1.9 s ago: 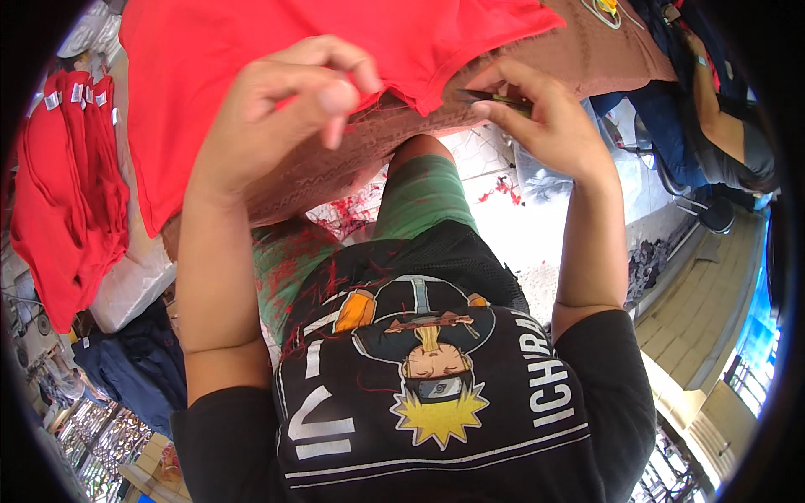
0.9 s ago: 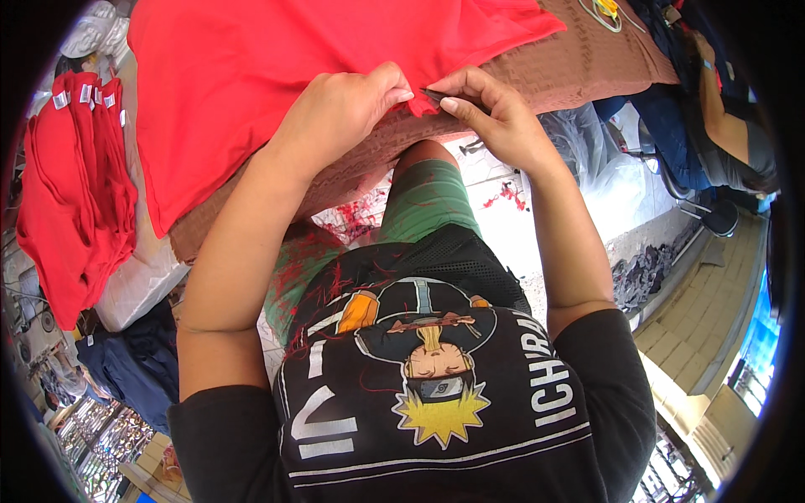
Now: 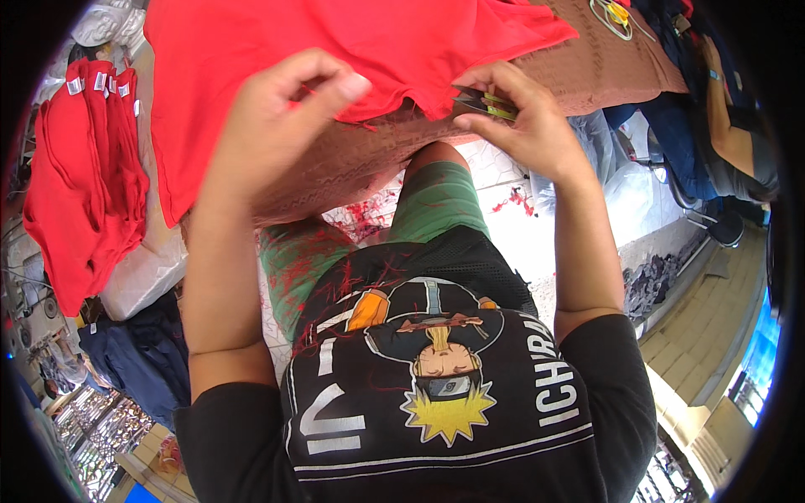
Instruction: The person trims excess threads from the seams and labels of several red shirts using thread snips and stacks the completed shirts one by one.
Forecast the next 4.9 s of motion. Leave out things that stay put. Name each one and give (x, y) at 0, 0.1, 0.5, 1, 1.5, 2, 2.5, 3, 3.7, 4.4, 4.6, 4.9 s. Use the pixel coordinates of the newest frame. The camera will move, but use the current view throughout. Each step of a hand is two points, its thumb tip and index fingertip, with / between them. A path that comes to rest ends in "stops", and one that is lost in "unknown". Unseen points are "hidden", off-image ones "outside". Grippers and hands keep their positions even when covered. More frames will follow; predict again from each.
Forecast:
red shirt: (377, 38) (377, 38) (377, 32) (375, 48) (371, 48) (383, 38) (377, 44) (374, 47) (381, 28) (373, 18) (369, 14) (350, 8)
thread snips: (485, 104) (468, 110) (481, 98) (471, 116) (436, 126) (476, 97) (442, 121) (485, 114) (486, 78) (487, 102) (459, 123) (458, 126)
left hand: (369, 97)/(344, 101) (395, 117)/(370, 92) (399, 103)/(395, 88) (392, 150)/(390, 140) (404, 179)/(390, 173) (409, 126)/(422, 113) (391, 105)/(392, 103) (351, 105)/(349, 115) (420, 104)/(391, 86) (401, 173)/(390, 167) (367, 67)/(350, 59) (319, 102)/(315, 99)
right hand: (468, 117)/(465, 80) (454, 121)/(448, 81) (465, 105)/(459, 84) (458, 132)/(458, 94) (432, 133)/(427, 116) (455, 107)/(457, 77) (433, 127)/(425, 111) (471, 120)/(462, 94) (441, 75)/(440, 82) (447, 111)/(451, 102) (445, 131)/(439, 114) (449, 134)/(441, 117)

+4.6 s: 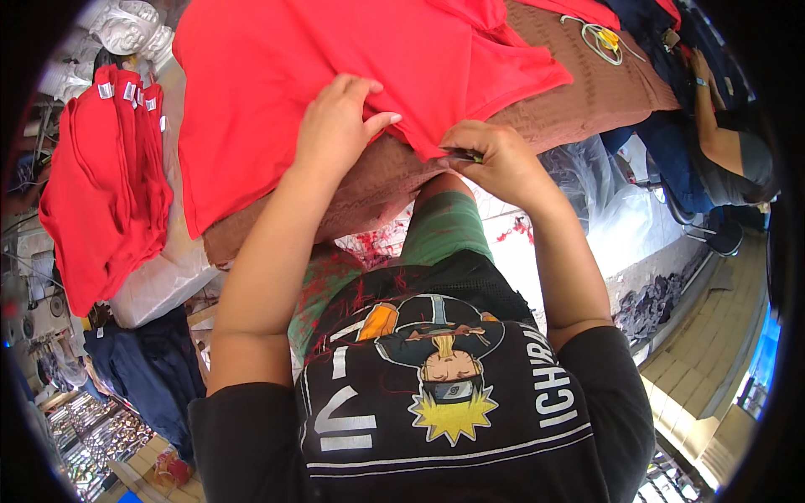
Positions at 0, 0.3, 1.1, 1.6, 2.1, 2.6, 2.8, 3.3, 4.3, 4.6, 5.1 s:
red shirt: (390, 57) (373, 50) (374, 30) (349, 49) (331, 57) (346, 51) (349, 52) (375, 43) outside (394, 60) (385, 83)
thread snips: (465, 155) (464, 158) (466, 160) (467, 152) (458, 116) (470, 97) (482, 107) (479, 134) (671, 62) (583, 126) (591, 120)
left hand: (385, 103)/(371, 95) (346, 132)/(341, 130) (343, 54)/(336, 47) (245, 351)/(257, 335) (417, 157)/(385, 112) (382, 150)/(407, 142) (396, 151)/(412, 123) (334, 130)/(331, 115) unknown
right hand: (453, 162)/(447, 147) (456, 165)/(449, 150) (454, 168)/(449, 154) (448, 162)/(448, 149) (427, 122)/(424, 103) (432, 95)/(422, 81) (446, 91)/(441, 71) (460, 137)/(448, 118) (654, 52)/(652, 37) (571, 124)/(569, 113) (585, 111)/(579, 96)

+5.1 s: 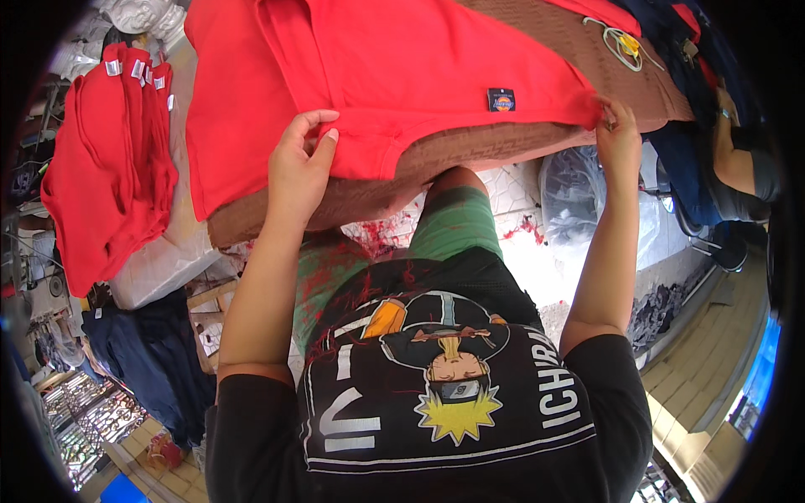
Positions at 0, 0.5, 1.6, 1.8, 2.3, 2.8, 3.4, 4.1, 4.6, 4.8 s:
red shirt: (402, 69) (417, 58) (402, 63) (405, 64) (421, 67) (421, 67) (397, 85) stops
thread snips: (609, 122) (542, 116) (541, 117) (528, 120) (535, 117) (514, 130) (448, 138) (448, 143) (432, 151) (432, 149)
left hand: (336, 134)/(334, 117) (491, 127)/(496, 114) (501, 107)/(493, 101) (504, 107)/(497, 102) (512, 121)/(491, 147) (388, 133)/(401, 109) (408, 174)/(407, 140) (402, 140)/(400, 145) stops
right hand: (603, 112)/(598, 97) (522, 112)/(520, 100) (525, 119)/(527, 102) (522, 125)/(519, 112) (527, 123)/(524, 107) (492, 135)/(491, 113) (426, 148)/(427, 143) (439, 149)/(436, 134) (424, 159)/(423, 146) (427, 154)/(423, 144)

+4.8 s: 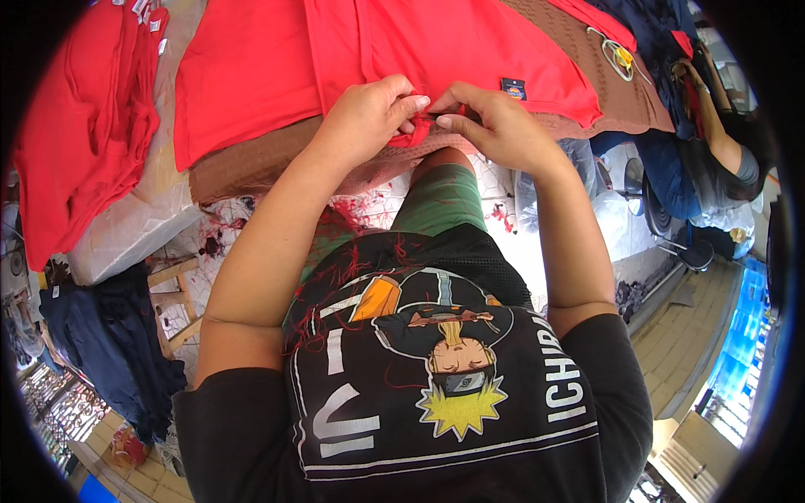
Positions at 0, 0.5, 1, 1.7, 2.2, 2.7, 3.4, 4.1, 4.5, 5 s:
red shirt: (425, 50) (423, 47) (430, 64) (432, 64) (426, 59) (428, 52) (428, 54) (432, 51) (436, 38) (435, 31)
thread snips: (450, 116) (449, 120) (499, 106) (439, 140) (450, 119) (422, 112) (418, 122) (455, 125) (486, 80) (475, 81)
left hand: (423, 103)/(412, 106) (416, 98)/(410, 103) (309, 108)/(313, 117) (393, 158)/(390, 145) (363, 199)/(343, 207) (384, 115)/(386, 105) (383, 109)/(383, 108) (406, 130)/(411, 105) (400, 108)/(416, 86) (405, 88)/(402, 88)
right hand: (445, 119)/(441, 111) (442, 128)/(439, 115) (484, 115)/(477, 89) (438, 151)/(428, 132) (438, 128)/(431, 104) (407, 120)/(408, 106) (411, 127)/(411, 115) (453, 128)/(446, 104) (456, 82)/(450, 80) (443, 82)/(441, 84)

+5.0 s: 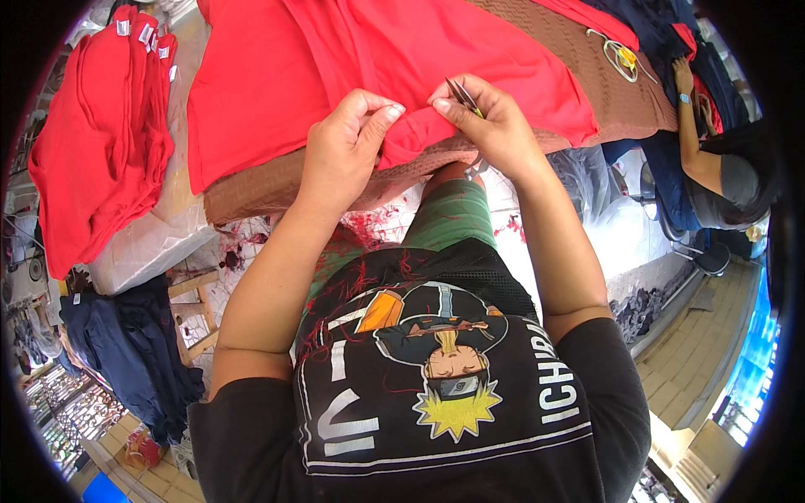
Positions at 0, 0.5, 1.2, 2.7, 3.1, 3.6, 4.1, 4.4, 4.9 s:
red shirt: (421, 53) (425, 52) (417, 87) (411, 55) (414, 29) stops
thread snips: (465, 99) (469, 104) (518, 93) (479, 127) (539, 114) (524, 119) (539, 128) (530, 115) (500, 116)
left hand: (396, 112)/(395, 111) (382, 103)/(397, 105) (348, 194)/(364, 149) (417, 134)/(422, 126) (398, 103)/(391, 76) (437, 112)/(424, 91) (446, 121)/(436, 107) (439, 113)/(434, 104) (436, 125)/(432, 106)
right hand: (434, 103)/(433, 104) (455, 114)/(458, 92) (497, 103)/(505, 76) (463, 134)/(454, 102) (504, 107)/(506, 80) (478, 117)/(485, 81) (491, 132)/(501, 97) (524, 133)/(524, 94) (510, 131)/(505, 104)

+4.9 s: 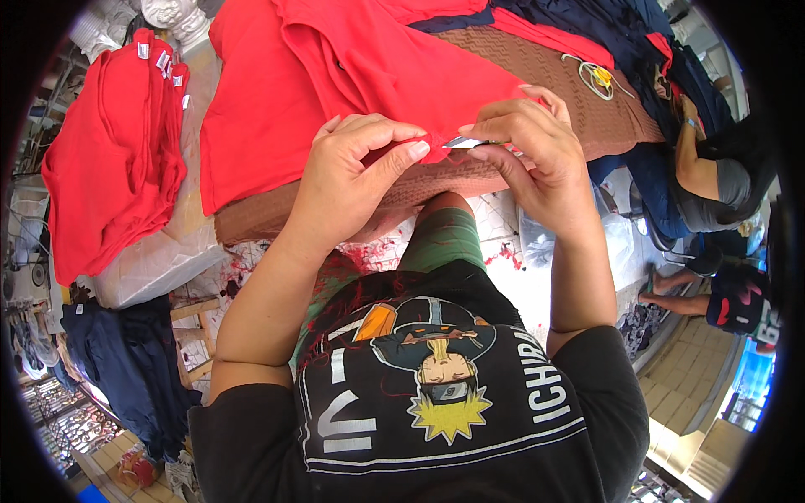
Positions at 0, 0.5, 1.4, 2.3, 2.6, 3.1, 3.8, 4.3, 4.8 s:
red shirt: (402, 75) (401, 77) (404, 74) (380, 83) (388, 84) (388, 84) (384, 99) (385, 90) (391, 85)
thread snips: (470, 142) (479, 135) (537, 161) (528, 109) (426, 160) (597, 118) (482, 132) (442, 164) (459, 155)
left hand: (419, 153)/(415, 138) (418, 156)/(414, 141) (408, 137)/(417, 114) (294, 45)/(276, 31) (283, 40)/(272, 30) (427, 181)/(423, 160) (359, 209)/(357, 207) (405, 151)/(408, 135) (424, 154)/(438, 141)
right hand: (480, 154)/(473, 131) (482, 151)/(479, 127) (477, 157)/(480, 144) (498, 110)/(497, 98) (424, 158)/(425, 144) (593, 104)/(597, 100) (466, 123)/(463, 115) (424, 164)/(431, 158) (433, 162)/(433, 161)

